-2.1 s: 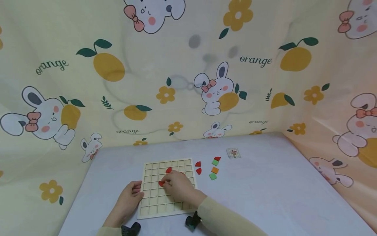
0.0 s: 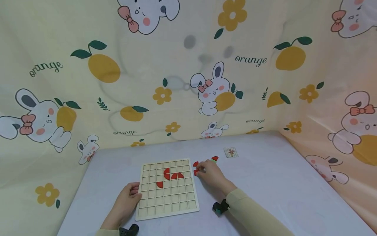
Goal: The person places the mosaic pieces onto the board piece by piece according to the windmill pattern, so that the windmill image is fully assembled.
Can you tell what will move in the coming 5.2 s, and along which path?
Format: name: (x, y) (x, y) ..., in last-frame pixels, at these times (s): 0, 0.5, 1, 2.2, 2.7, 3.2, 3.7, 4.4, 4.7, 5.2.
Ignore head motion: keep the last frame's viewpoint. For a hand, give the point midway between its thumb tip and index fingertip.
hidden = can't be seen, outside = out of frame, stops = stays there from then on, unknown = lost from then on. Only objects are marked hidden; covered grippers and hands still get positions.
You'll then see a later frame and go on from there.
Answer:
red quarter-circle mosaic piece: (196, 172) (196, 173) (196, 173) (167, 183) stops
right hand: (200, 172) (199, 173) (199, 172) (171, 183) (168, 183) (169, 182) (171, 179) (195, 165) (197, 163) (197, 162)

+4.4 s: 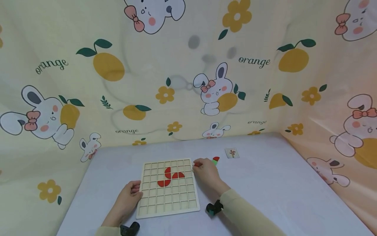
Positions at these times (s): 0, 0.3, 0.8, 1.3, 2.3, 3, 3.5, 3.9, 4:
red quarter-circle mosaic piece: (197, 165) (197, 164) (197, 164) (197, 164) (198, 169) (186, 175) (176, 180) stops
right hand: (197, 165) (199, 163) (199, 162) (200, 163) (201, 169) (187, 173) (178, 181) stops

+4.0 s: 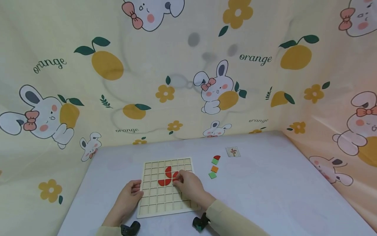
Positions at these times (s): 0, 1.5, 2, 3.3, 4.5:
right hand: (178, 182) (214, 160) (222, 157) stops

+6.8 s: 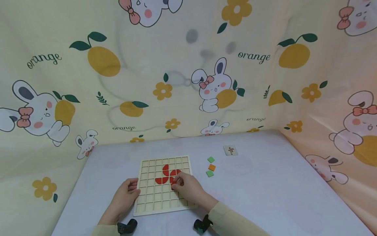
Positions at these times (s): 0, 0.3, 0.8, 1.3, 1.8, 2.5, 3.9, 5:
right hand: (176, 185) (176, 186) (177, 186) (178, 186) (178, 185) (179, 183) (214, 172) (214, 174)

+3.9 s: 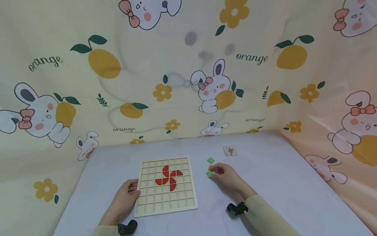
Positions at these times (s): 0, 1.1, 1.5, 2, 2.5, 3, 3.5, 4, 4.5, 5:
green square mosaic piece: (209, 174) (209, 175) (209, 175) (209, 175) (209, 175) (200, 176) (180, 179) (166, 188) stops
right hand: (214, 173) (214, 175) (214, 175) (214, 175) (214, 176) (206, 174) (185, 178) (171, 186) stops

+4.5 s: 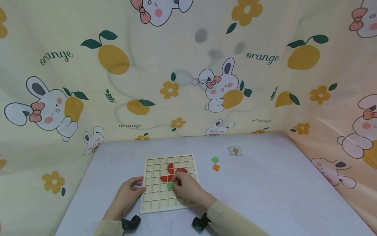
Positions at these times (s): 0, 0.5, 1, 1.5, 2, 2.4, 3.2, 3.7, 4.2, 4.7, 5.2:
orange square mosaic piece: (216, 168) (216, 168) (216, 168) (216, 168) (216, 168) (216, 167) (216, 167) (216, 168) (216, 168) (216, 168) (198, 174)
right hand: (175, 184) (175, 185) (175, 185) (199, 169) (218, 164) (221, 166) (221, 168) (221, 169) (221, 169) (221, 168) (203, 173)

